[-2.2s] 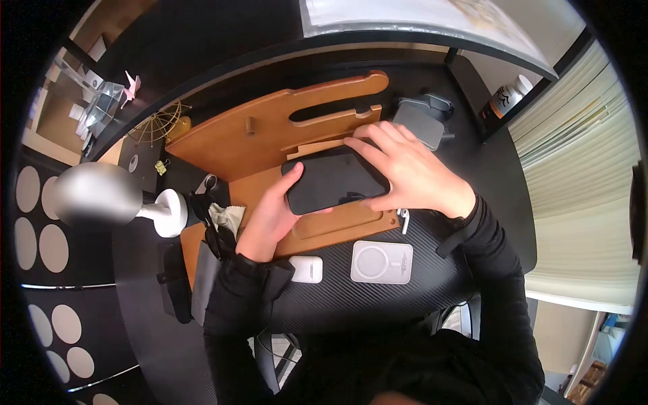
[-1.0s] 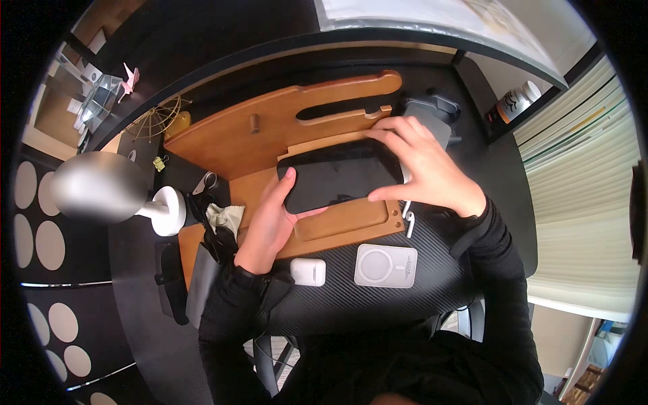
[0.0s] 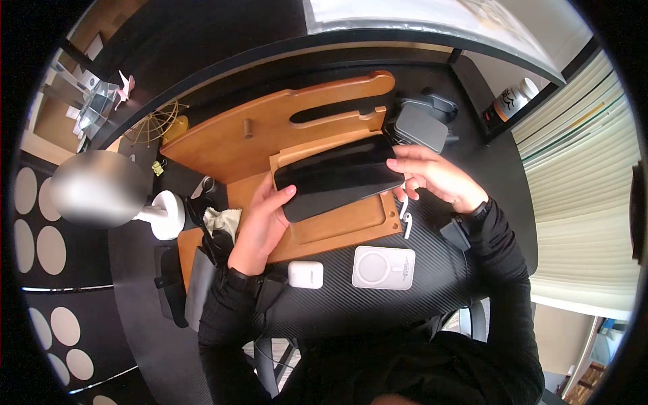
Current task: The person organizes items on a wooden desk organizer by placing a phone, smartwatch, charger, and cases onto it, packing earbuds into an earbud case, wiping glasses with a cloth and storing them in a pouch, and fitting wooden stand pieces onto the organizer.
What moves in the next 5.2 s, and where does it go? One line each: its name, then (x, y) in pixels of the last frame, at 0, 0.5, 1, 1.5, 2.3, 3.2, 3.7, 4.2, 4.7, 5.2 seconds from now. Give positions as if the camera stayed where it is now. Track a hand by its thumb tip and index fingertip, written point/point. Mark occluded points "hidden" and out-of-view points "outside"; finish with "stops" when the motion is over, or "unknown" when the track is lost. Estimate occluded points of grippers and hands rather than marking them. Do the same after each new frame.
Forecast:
black smartphone: (338, 177) (338, 173) (339, 182) (331, 162) stops
dark smartwatch: (442, 105) (442, 105) (442, 105) (442, 105) (440, 105) (446, 100) (364, 103) (383, 107) stops
flat gray square case: (421, 127) (421, 127) (421, 127) (421, 127) (421, 127) (421, 127) (421, 127) (413, 158) (433, 168) (365, 209)
left hand: (291, 185)/(297, 161) (290, 193)/(294, 158) (273, 184)/(293, 163) (296, 202)/(295, 162) (301, 196)/(301, 164) (301, 197)/(306, 170) (300, 197)/(304, 173) (298, 197)/(304, 175) (298, 196)/(303, 179) (313, 267)/(303, 244)
right hand: (388, 155)/(390, 165) (391, 156)/(396, 181) (397, 170)/(404, 196) (388, 152)/(392, 179) (445, 131)/(439, 122) (457, 132)/(458, 113) (397, 153)/(385, 113) (410, 191)/(399, 122) (426, 205)/(425, 142) (392, 245)/(374, 224)

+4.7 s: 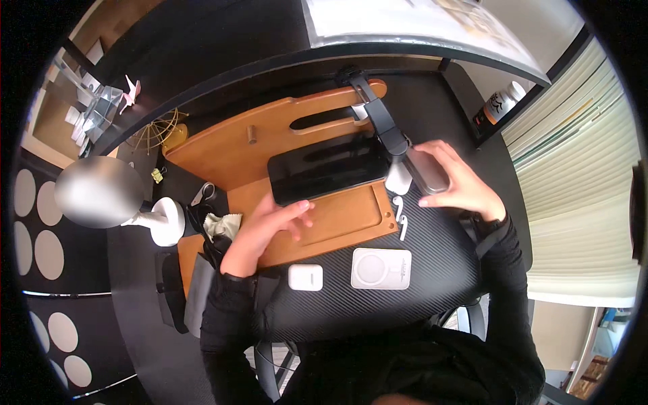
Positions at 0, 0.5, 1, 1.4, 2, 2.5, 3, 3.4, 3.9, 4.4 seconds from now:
flat gray square case: (426, 170) (363, 211) (351, 197) (346, 198) stops
white earbud case: (306, 277) (306, 277) (309, 278) (311, 278) (314, 278) (323, 290) (319, 287) (324, 276) (318, 272) (306, 266)
white earbud: (398, 207) (398, 207) (398, 207) (398, 207) (398, 207) (398, 207) (398, 207) (399, 221) stops
white magnetic power bank: (381, 268) (381, 268) (381, 268) (381, 268) (382, 270) (365, 274) stops
left hand: (299, 200)/(303, 184) (314, 267)/(304, 246) (343, 268)/(341, 217) (340, 268)/(343, 223) (317, 297)/(322, 262) (323, 304)/(337, 276) (317, 301)/(333, 270) (333, 298)/(336, 268) (311, 260)/(331, 244) (314, 276)/(320, 251)
right hand: (420, 206)/(418, 147) (390, 245)/(371, 225) (386, 236)/(371, 218) (383, 235)/(368, 207) (397, 274)/(390, 250) (395, 246)/(389, 233) (409, 216)/(402, 202) stops

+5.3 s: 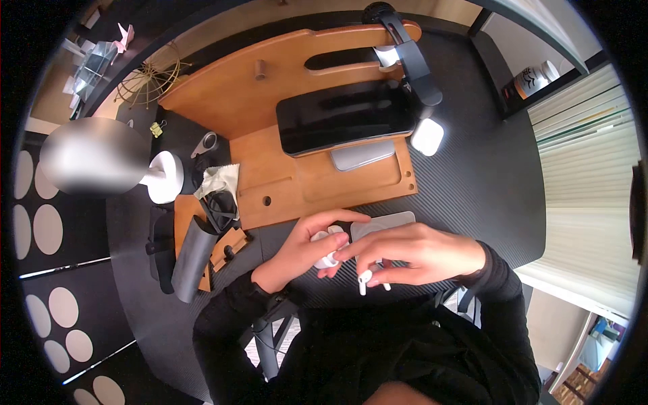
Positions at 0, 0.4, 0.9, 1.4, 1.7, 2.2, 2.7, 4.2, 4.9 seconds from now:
white earbud case: (327, 248) (342, 230) (341, 231) (342, 231) (343, 229) (343, 231) (343, 229) (330, 211) (294, 166)
white earbud: (386, 285) hidden hidden hidden (367, 221) (359, 228) (358, 226) hidden hidden
white earbud: (363, 280) (367, 233) (344, 241) hidden hidden hidden hidden hidden hidden
white magnetic power bank: (385, 224) (385, 224) (385, 224) (385, 224) (385, 224) (385, 224) (385, 224) (376, 246) (381, 236)
left hand: (344, 233)/(365, 221) (343, 246)/(356, 202) (351, 252)/(357, 196) (351, 251)/(354, 191) (350, 247)/(351, 202) (348, 247)/(353, 206) (347, 248)/(350, 206) (341, 238)/(342, 189) (304, 185)/(285, 153)
right hand: (374, 288)/(359, 269) (371, 240)/(366, 222) (356, 249)/(350, 234) (357, 250)/(345, 234) (373, 230)/(365, 213) (363, 235)/(361, 219) (372, 233)/(369, 219) (402, 259)/(372, 230) (429, 164)/(431, 138)

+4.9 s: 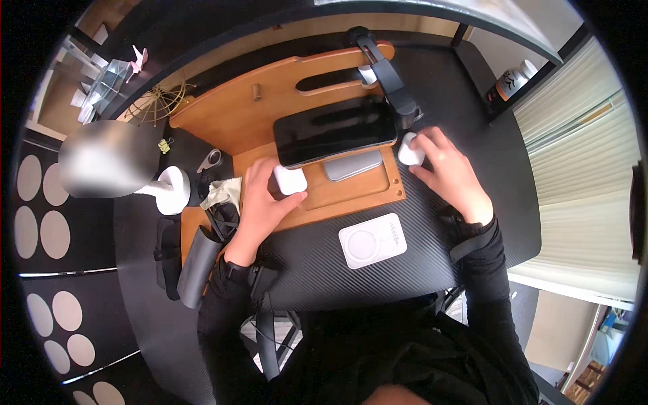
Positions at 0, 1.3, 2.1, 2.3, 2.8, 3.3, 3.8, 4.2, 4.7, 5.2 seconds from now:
white earbud case: (291, 179) (305, 179) (305, 171) (305, 171) (305, 171) (305, 171) hidden hidden hidden hidden
white magnetic power bank: (373, 240) (367, 243) (327, 192) (333, 190) (329, 190) (321, 191) (305, 190) (264, 227) stops
small dark glossy charger: hidden hidden (415, 113) (415, 113) (410, 121) (394, 181) (369, 175) (367, 176) (358, 178) (363, 176)
cream cleaning cloth: (223, 192) (223, 192) (223, 192) (223, 192) (223, 192) (223, 192) (223, 192) (223, 192) (227, 193) (230, 231)
black-framed glasses: (224, 219) (224, 219) (224, 219) (224, 219) (224, 219) (224, 219) (224, 219) (224, 219) (230, 217) (224, 251)
left hand: (300, 195)/(282, 167) (313, 194)/(274, 134) (286, 186)/(264, 145) (302, 206)/(277, 176) (320, 218)/(290, 184) (312, 220)/(285, 184) (314, 209)/(287, 173) (236, 234)/(209, 207) (232, 208)/(218, 197) (219, 230)/(220, 225)
right hand: (415, 171)/(414, 146) (387, 261)/(367, 237) (340, 212)/(340, 190) (382, 188)/(398, 185) (401, 136)/(393, 106) (389, 207)/(385, 161) (379, 195)/(372, 160) (381, 198)/(373, 163) (366, 199)/(361, 188) (231, 231)/(209, 226)

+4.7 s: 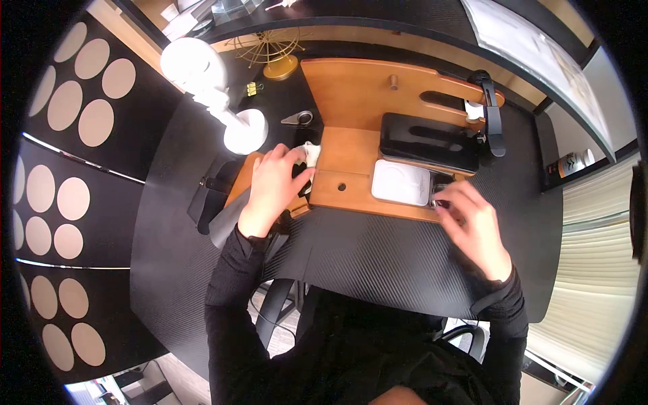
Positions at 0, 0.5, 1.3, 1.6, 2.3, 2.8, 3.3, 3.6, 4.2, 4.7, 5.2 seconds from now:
cream cleaning cloth: (310, 155) (316, 186) (362, 170) (341, 175) (350, 214) (346, 210) (324, 190) (347, 161) (364, 137) (365, 134) hidden
black-framed glasses: (303, 177) (297, 203) (334, 165) (338, 160) (339, 205) (335, 205) (298, 173) (327, 151) (350, 116) (341, 121) (349, 142)
black leather glasses pouch: (213, 191) (213, 191) (213, 191) (213, 191) (213, 191) (211, 195) (227, 145) (331, 118) (310, 138) (319, 145) (321, 164)
left hand: (309, 170)/(299, 154) (303, 182)/(305, 177) (329, 187)/(323, 141) (337, 194)/(331, 145) (331, 222)/(338, 202) (210, 206)/(194, 176) (238, 183)/(207, 154) (329, 165)/(307, 133) (317, 163)/(302, 137) (343, 190)/(329, 155) (345, 188)/(345, 171)
right hand: (441, 210)/(441, 199) (320, 186)/(302, 172) (374, 163)/(365, 148) (367, 171)/(349, 154) (364, 202)/(354, 192) (364, 204)/(356, 198) (333, 192)/(328, 164) (371, 164)/(358, 142) (383, 144)/(383, 123) (397, 131)/(381, 114) (364, 170)/(367, 168)

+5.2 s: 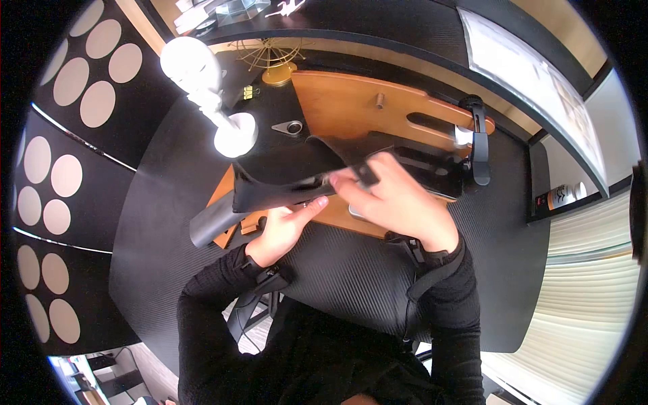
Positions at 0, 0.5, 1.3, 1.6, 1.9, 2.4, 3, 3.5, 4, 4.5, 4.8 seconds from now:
black-framed glasses: (329, 158) (335, 175) hidden hidden hidden hidden hidden hidden hidden hidden hidden
black leather glasses pouch: (299, 177) (305, 172) (300, 166) (302, 168) (300, 168) (300, 167) (302, 168) (299, 166) (319, 130) (329, 123) (334, 93)
gray hard glasses case: (215, 221) (215, 221) (215, 221) (215, 221) (215, 221) hidden hidden hidden (231, 208) (231, 175) (326, 138)
left hand: (322, 203)/(324, 186) (303, 196)/(304, 173) (320, 215)/(317, 162) (320, 217)/(320, 165) (300, 202)/(302, 162) (283, 186)/(293, 155) (279, 198)/(297, 159) (280, 195)/(283, 173) (228, 236)/(223, 184) (252, 209)/(226, 151) (354, 172)/(323, 112)
right hand: (338, 189)/(341, 186) (386, 125)/(380, 106) (317, 188)/(343, 157) (309, 197)/(342, 161) (307, 192)/(343, 158) (307, 189)/(345, 161) (308, 193)/(345, 162) (304, 196)/(337, 160) (316, 142)/(344, 116) (339, 127)/(363, 123) (318, 142)/(345, 116)

